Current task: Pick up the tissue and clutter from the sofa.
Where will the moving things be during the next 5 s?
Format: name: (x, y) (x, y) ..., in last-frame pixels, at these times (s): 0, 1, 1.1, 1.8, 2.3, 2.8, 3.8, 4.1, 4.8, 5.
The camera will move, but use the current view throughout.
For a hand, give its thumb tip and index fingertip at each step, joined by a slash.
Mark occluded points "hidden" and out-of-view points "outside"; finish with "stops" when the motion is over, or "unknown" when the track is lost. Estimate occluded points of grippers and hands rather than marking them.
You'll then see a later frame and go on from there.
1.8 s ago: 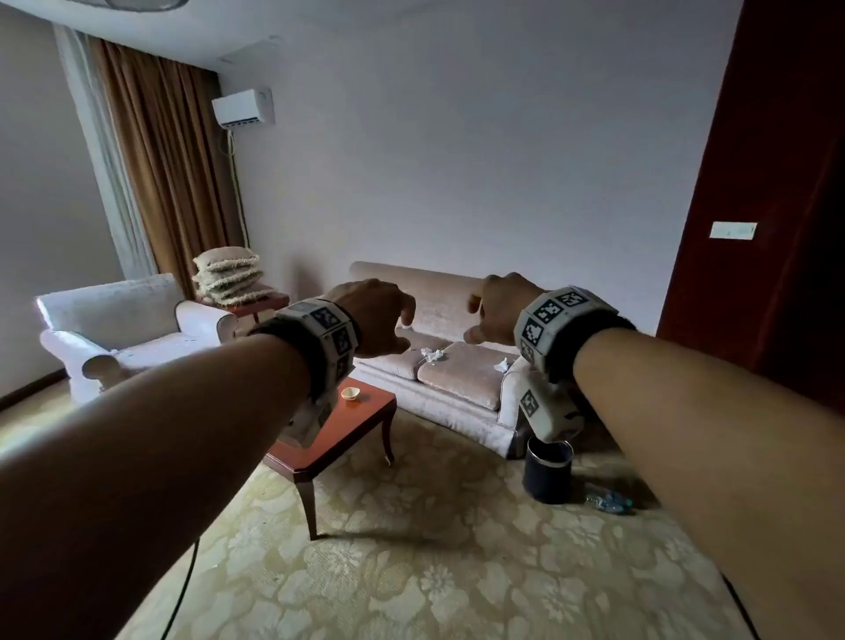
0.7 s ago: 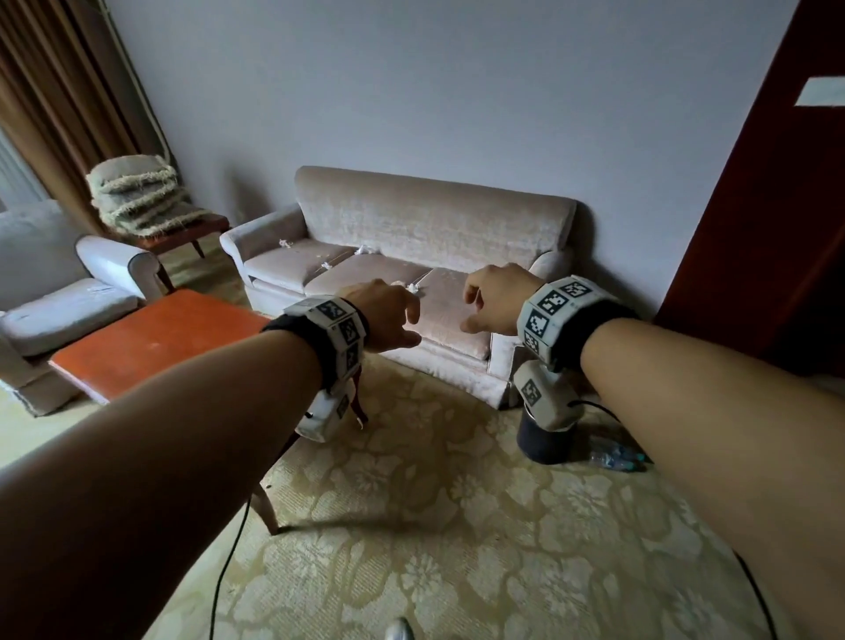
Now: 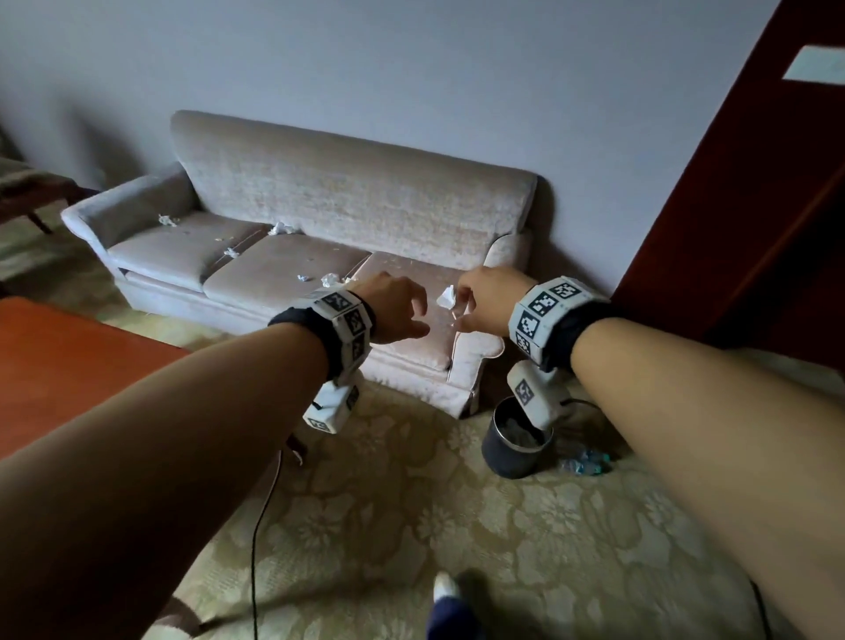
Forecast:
folded white tissue: (446, 297) (446, 297) (446, 297) (446, 297) (446, 297) (446, 297) (446, 295) (442, 307) (397, 281) (388, 282)
left hand: (430, 329)/(425, 319) (405, 201)/(403, 200) (405, 201)/(402, 200) (420, 196)/(420, 197) (431, 206)/(430, 207) (426, 210)/(426, 211) (425, 269)/(425, 270) (426, 281)/(425, 282) (375, 275)/(373, 274) (360, 281)/(359, 275)
right hand: (453, 327)/(458, 308) (414, 199)/(420, 194) (417, 199)/(424, 197) (435, 203)/(442, 202) (453, 214)/(459, 217) (444, 216)/(451, 220) (444, 285)/(450, 281) (444, 298)/(448, 294) (400, 272)/(398, 273) (390, 272)/(388, 274)

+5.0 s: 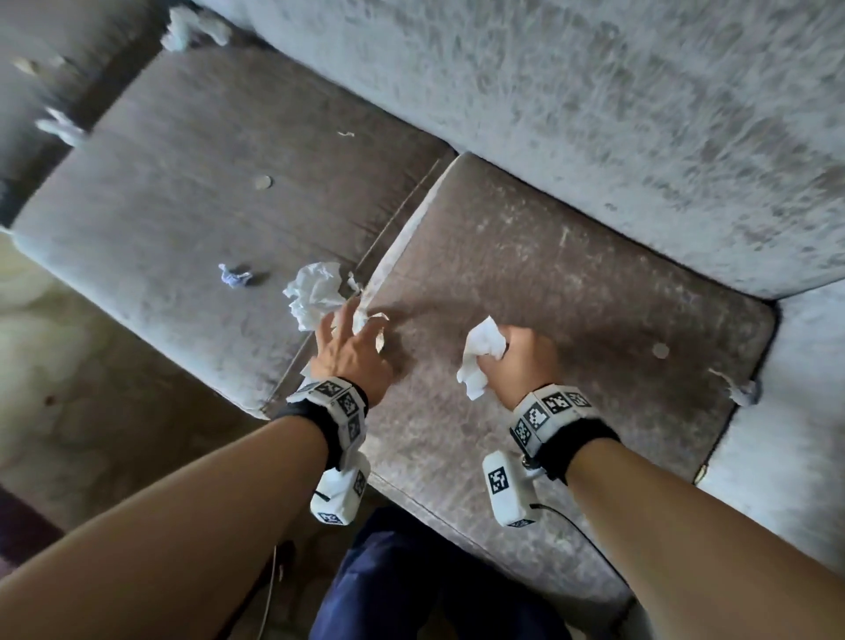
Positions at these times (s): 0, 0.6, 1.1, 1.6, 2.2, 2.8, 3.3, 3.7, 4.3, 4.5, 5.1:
folded white tissue: (479, 356) (472, 350) (461, 335) (411, 296) (370, 294) (344, 306) (347, 304) (358, 301) (340, 337) (343, 375) (358, 405)
large crumpled white tissue: (323, 301) (329, 323) (335, 328) (351, 333) (343, 332) (280, 314) (264, 308) (262, 295) (262, 309) (279, 327) (299, 391)
left hand: (386, 360)/(390, 318) (372, 349)/(375, 340) (325, 332)/(331, 319) (333, 336)/(330, 327) (316, 329)/(320, 320) (252, 313)/(249, 307) (234, 307)/(223, 284) (230, 290)/(201, 256) (238, 291)/(231, 288) (253, 311)/(243, 309) (277, 389)/(266, 381)
right hand: (491, 354)/(484, 362) (481, 351)/(471, 350) (459, 340)/(467, 343) (408, 292)/(404, 297) (365, 285)/(370, 299) (329, 293)/(354, 266) (341, 294)/(331, 294) (354, 290)/(339, 288) (321, 310)/(323, 311) (339, 358)/(326, 356) (345, 397)/(345, 396)

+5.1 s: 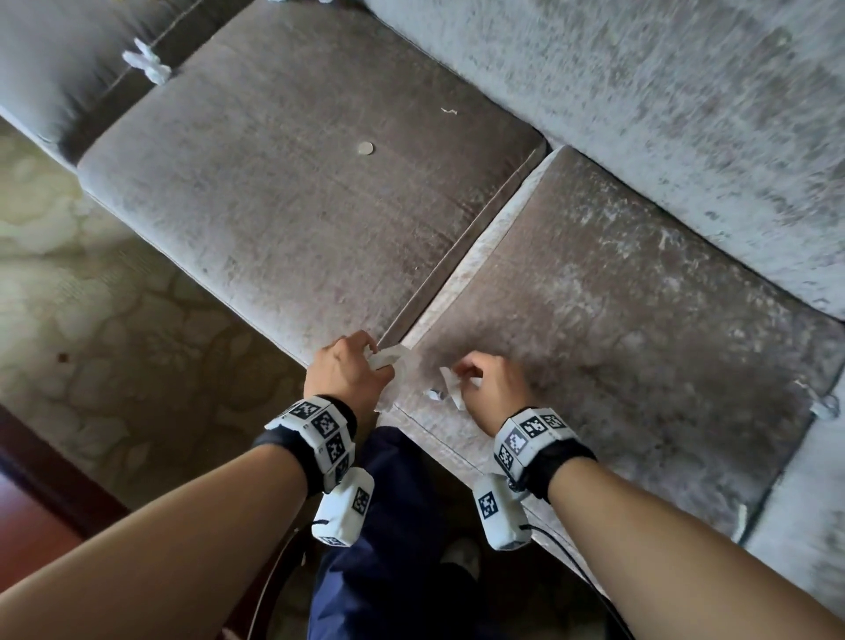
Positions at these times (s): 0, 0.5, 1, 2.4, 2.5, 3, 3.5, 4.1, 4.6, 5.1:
folded white tissue: (454, 385) (426, 400) (504, 380) (752, 501) (762, 500) (795, 486) (786, 479) (797, 481) (770, 457) (789, 439)
large crumpled white tissue: (393, 366) (384, 400) (425, 384) (781, 429) (789, 424) (832, 438) (817, 442) (835, 443) (782, 417) (752, 410)
tissue scrap with a thin tail: (821, 402) (821, 402) (821, 402) (821, 402) (821, 402) (821, 402) (814, 383) hidden hidden hidden
left hand: (390, 360)/(376, 350) (378, 396)/(367, 387) (441, 384)/(429, 372) (784, 425)/(779, 407) (791, 418)/(782, 408) (837, 428)/(837, 421) (833, 434)/(832, 430) (838, 434)/(824, 433) (798, 415)/(774, 415) (770, 407)/(742, 408)
right hand: (458, 375)/(455, 374) (431, 402)/(426, 396) (504, 375)/(504, 378) (756, 504)/(746, 505) (768, 509)/(754, 503) (798, 483)/(788, 478) (786, 478)/(785, 476) (796, 478)/(793, 480) (792, 467)/(770, 462) (788, 472)/(771, 472)

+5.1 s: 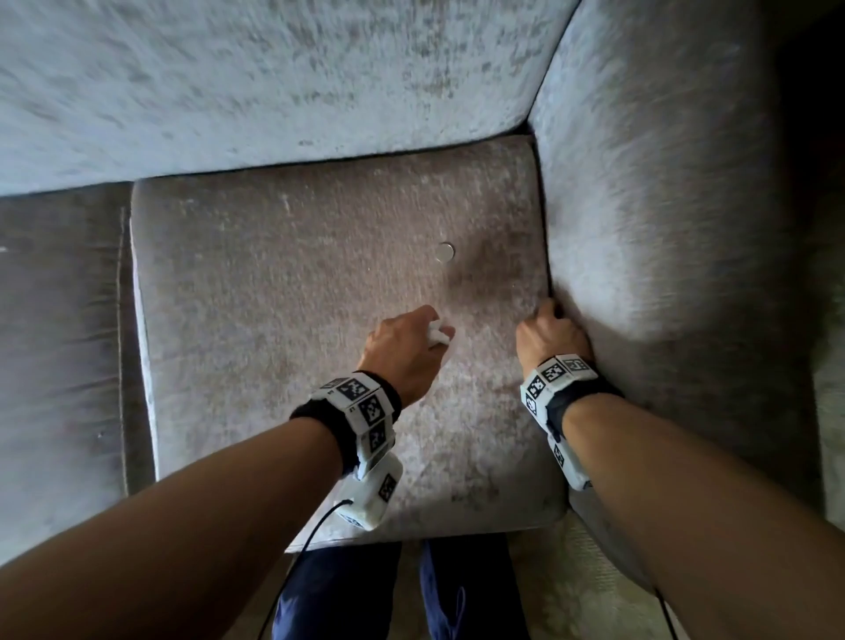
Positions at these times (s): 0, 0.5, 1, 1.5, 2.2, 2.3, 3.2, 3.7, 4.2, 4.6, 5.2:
folded white tissue: (511, 310) (498, 290) (482, 267) (428, 251) (329, 222) (276, 222) outside outside outside outside outside
large crumpled white tissue: (438, 333) (432, 327) (360, 270) (365, 191) (97, 226) (34, 235) outside outside outside outside outside
left hand: (447, 320)/(433, 336) (441, 315)/(431, 334) (368, 256)/(358, 276) (362, 186)/(358, 198) (99, 224)/(105, 241) (47, 233)/(49, 257) outside outside outside outside outside
right hand: (536, 333)/(536, 334) (539, 331)/(536, 334) (488, 287)/(491, 262) (563, 217)/(564, 199) (313, 232)/(327, 235) (260, 232)/(277, 235) outside outside/(6, 316) outside outside outside

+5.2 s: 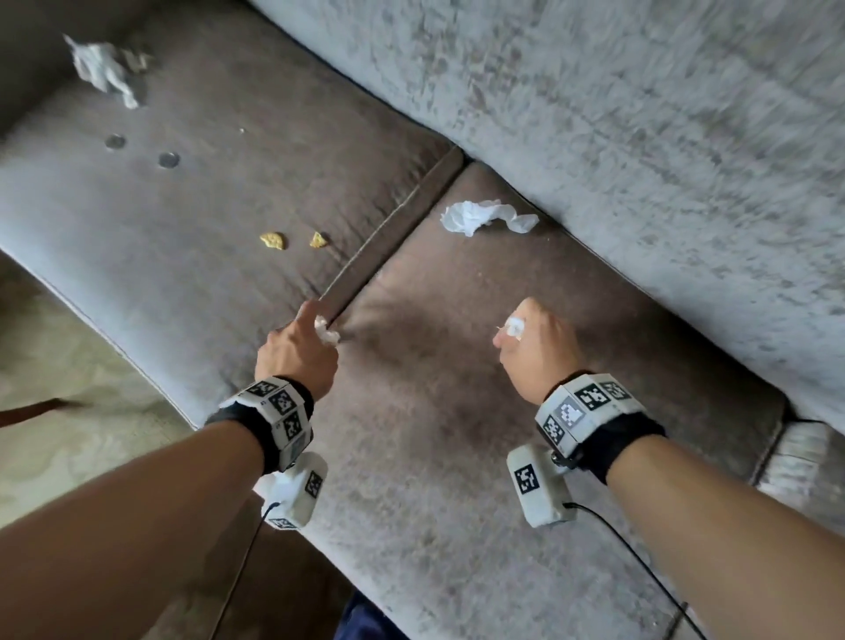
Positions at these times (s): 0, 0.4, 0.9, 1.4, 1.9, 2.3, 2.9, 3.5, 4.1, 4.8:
folded white tissue: (514, 326) (513, 307) (513, 279) hidden hidden hidden hidden hidden hidden hidden
large crumpled white tissue: (325, 331) (313, 339) (272, 280) (251, 189) (258, 216) (269, 227) (221, 193) (155, 205) (126, 205) (45, 37)
long crumpled white tissue: (487, 216) (487, 216) (487, 216) (487, 216) (456, 235) (412, 221) (355, 206) (331, 261) (328, 270) (219, 123)
left hand: (325, 342)/(327, 314) (317, 334)/(307, 345) (280, 278)/(273, 289) (256, 187)/(258, 195) (284, 218)/(271, 208) (280, 234)/(276, 216) (219, 192)/(224, 183) (170, 207)/(137, 212) (148, 202)/(102, 209) (37, 40)/(41, 40)
right hand: (502, 335)/(514, 327) (500, 337)/(475, 325) (516, 288)/(496, 282) (462, 182)/(482, 188) (442, 206)/(456, 217) (383, 186)/(393, 211) (346, 192)/(333, 184) (309, 228)/(311, 227) (304, 234)/(320, 237) (187, 64)/(187, 71)

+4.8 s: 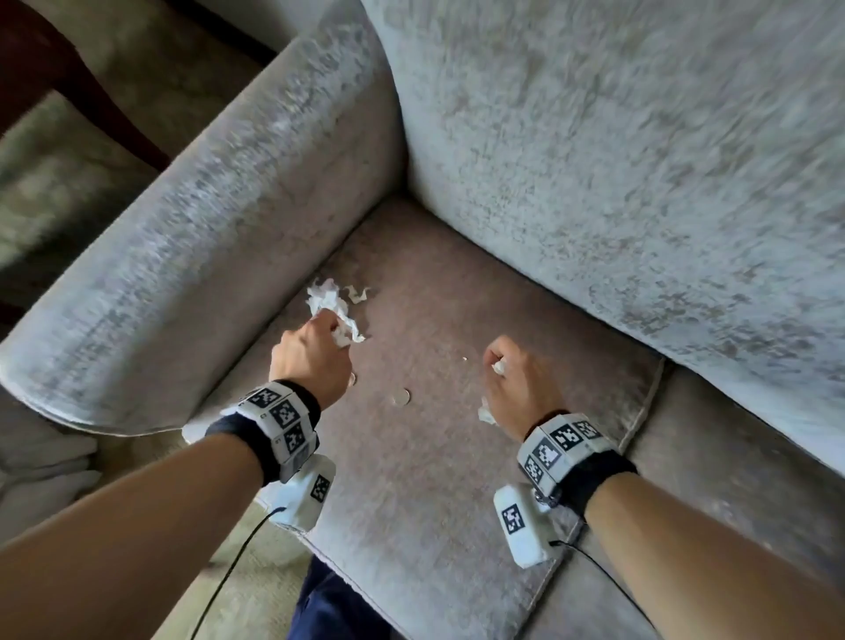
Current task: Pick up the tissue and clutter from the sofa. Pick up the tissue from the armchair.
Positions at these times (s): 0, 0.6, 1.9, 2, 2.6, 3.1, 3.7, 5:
long crumpled white tissue: (491, 393) (424, 338) (411, 333) (438, 342) (474, 372) (464, 366) (472, 340) hidden
ragged crumpled white tissue: (330, 302) (336, 303) (309, 301) (321, 305) (358, 341) (352, 344) (353, 295) hidden
curled pale paper scrap: (357, 293) (357, 293) (393, 301) (419, 314) hidden hidden hidden hidden
left hand: (338, 340)/(337, 337) (354, 313)/(328, 286) (316, 297)/(313, 288) (326, 305)/(325, 289) (367, 348)/(370, 334) (360, 351)/(360, 347) (360, 304)/(360, 286) unknown
right hand: (489, 365)/(488, 371) (416, 304)/(404, 298) (401, 307)/(406, 295) (425, 319)/(431, 304) (456, 356)/(462, 352) (459, 365)/(468, 357) (466, 322)/(463, 340) unknown

